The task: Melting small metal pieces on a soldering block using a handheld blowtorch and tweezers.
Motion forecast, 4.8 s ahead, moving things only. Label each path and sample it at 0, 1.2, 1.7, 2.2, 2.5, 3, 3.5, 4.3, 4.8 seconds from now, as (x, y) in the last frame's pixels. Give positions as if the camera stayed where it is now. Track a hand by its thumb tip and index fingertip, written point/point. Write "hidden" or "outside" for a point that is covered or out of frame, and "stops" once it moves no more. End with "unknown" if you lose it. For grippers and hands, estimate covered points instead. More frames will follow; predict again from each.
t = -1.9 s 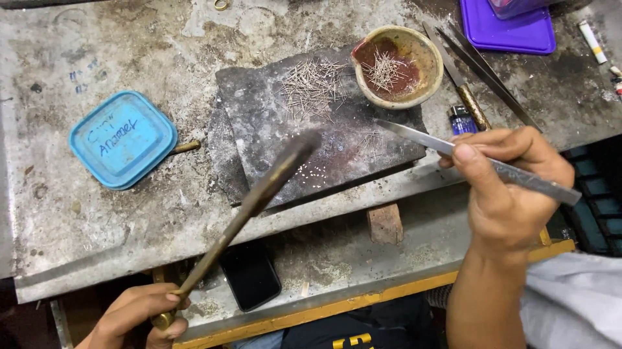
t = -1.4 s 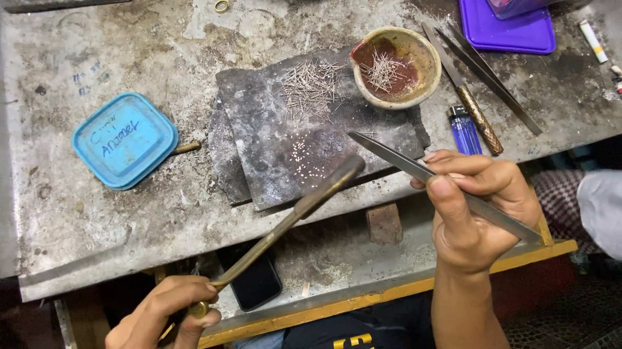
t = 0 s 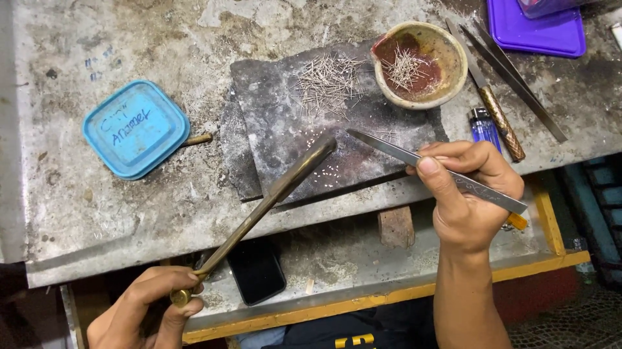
brass blowtorch: (256, 216) (229, 209) (219, 210) (222, 208) (221, 209) (224, 209) (225, 212) (239, 225) (254, 236)
silver steel tweezers: (437, 170) (509, 142) (529, 139) (524, 167) (523, 169) (497, 161) (498, 159) (498, 165) (445, 180)
left hand: (195, 289)/(191, 279) (176, 309)/(171, 292) (174, 317)/(167, 295) (176, 315)/(167, 294) (174, 318)/(167, 295) (177, 315)/(169, 294) (179, 317)/(170, 295) (186, 322)/(179, 300) (193, 323)/(188, 296)
right hand: (424, 158)/(443, 169) (503, 130)/(517, 144) (527, 131)/(544, 144) (513, 166)/(537, 170) (512, 158)/(529, 171) (479, 147)/(492, 162) (486, 145)/(502, 162) (491, 155)/(507, 172) (435, 170)/(453, 180)

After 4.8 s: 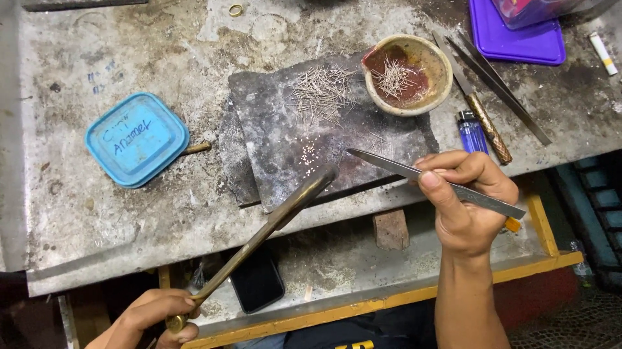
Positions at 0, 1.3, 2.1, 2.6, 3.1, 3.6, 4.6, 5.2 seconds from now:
brass blowtorch: (255, 241) (259, 240) (249, 237) (225, 228) (225, 220) (225, 222) (224, 225) (223, 227)
silver steel tweezers: (436, 182) (432, 186) (439, 181) (487, 118) (504, 151) (508, 155) (526, 154) (488, 146)
left hand: (195, 328)/(190, 301) (195, 323)/(193, 302) (190, 331)/(185, 304) (176, 333)/(169, 308) (172, 296)/(180, 307) unknown
right hand: (427, 173)/(444, 182) (420, 176)/(440, 187) (432, 168)/(447, 180) (474, 100)/(495, 116) (500, 149)/(517, 150) (503, 163)/(520, 156) (556, 166)/(553, 155) (510, 144)/(501, 147)

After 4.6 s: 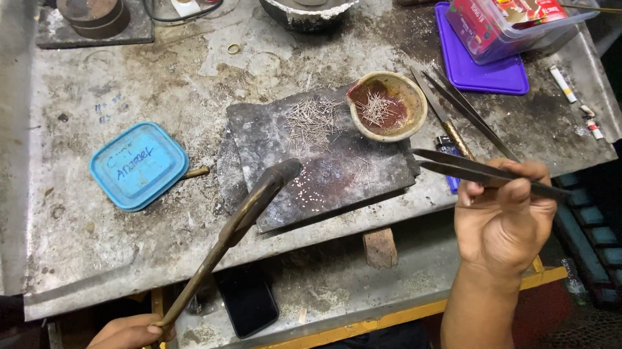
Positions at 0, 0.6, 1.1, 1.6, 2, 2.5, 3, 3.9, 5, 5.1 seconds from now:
brass blowtorch: (220, 247) (218, 249) (218, 247) (218, 247) (220, 248) (239, 258) (220, 253) (242, 270) (248, 277) (250, 274)
silver steel tweezers: (491, 175) (461, 168) (458, 170) (450, 170) (447, 170) (446, 184) (420, 219) (439, 210) (416, 209) (415, 209)
left hand: outside/(165, 334) outside/(164, 335) outside/(163, 331) outside/(161, 332) outside/(163, 333) outside/(177, 336) outside/(163, 336) outside/(184, 338) stops
right hand: (515, 186)/(514, 176) (478, 166)/(471, 169) (449, 163)/(457, 176) (438, 162)/(447, 171) (433, 161)/(443, 170) (436, 177)/(449, 183) (388, 210)/(412, 209) (427, 205)/(448, 213) (405, 203)/(425, 208) (403, 203)/(424, 210)

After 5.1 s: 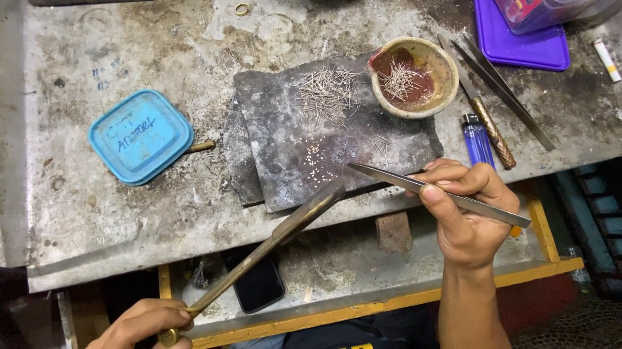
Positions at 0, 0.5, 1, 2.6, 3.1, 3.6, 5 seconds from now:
brass blowtorch: (258, 253) (260, 250) (262, 250) hidden hidden (204, 223) (49, 118)
silver steel tweezers: (440, 194) (439, 195) (437, 196) (509, 161) (519, 165) (514, 167) (526, 189)
right hand: (428, 187)/(450, 195) (424, 188)/(446, 196) (424, 189)/(445, 196) (501, 155)/(516, 159) (501, 165)/(534, 165) (497, 165)/(525, 167) (491, 213)/(499, 163)

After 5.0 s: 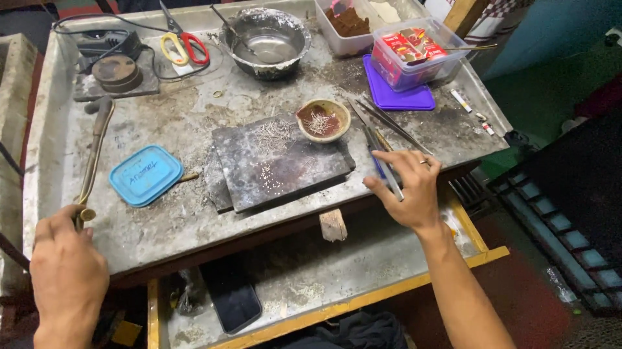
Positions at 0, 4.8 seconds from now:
brass blowtorch: (93, 160) (84, 174)
silver steel tweezers: (386, 167) (361, 148)
left hand: (87, 235)/(77, 210) (99, 216)/(91, 205)

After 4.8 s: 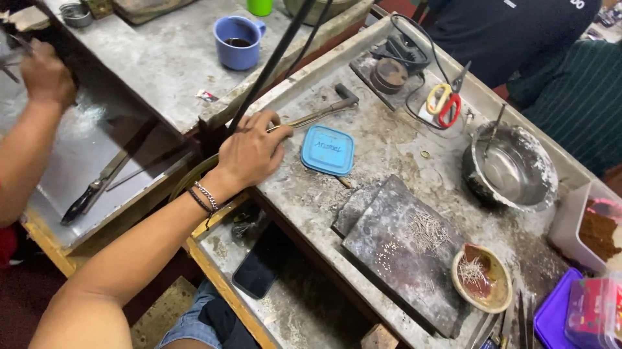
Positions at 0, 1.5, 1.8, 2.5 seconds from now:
brass blowtorch: (309, 117) (324, 116) (324, 116) (270, 114)
left hand: (284, 145)/(288, 134) (289, 136)/(290, 124) (288, 136)/(287, 125) (209, 143)/(214, 146)

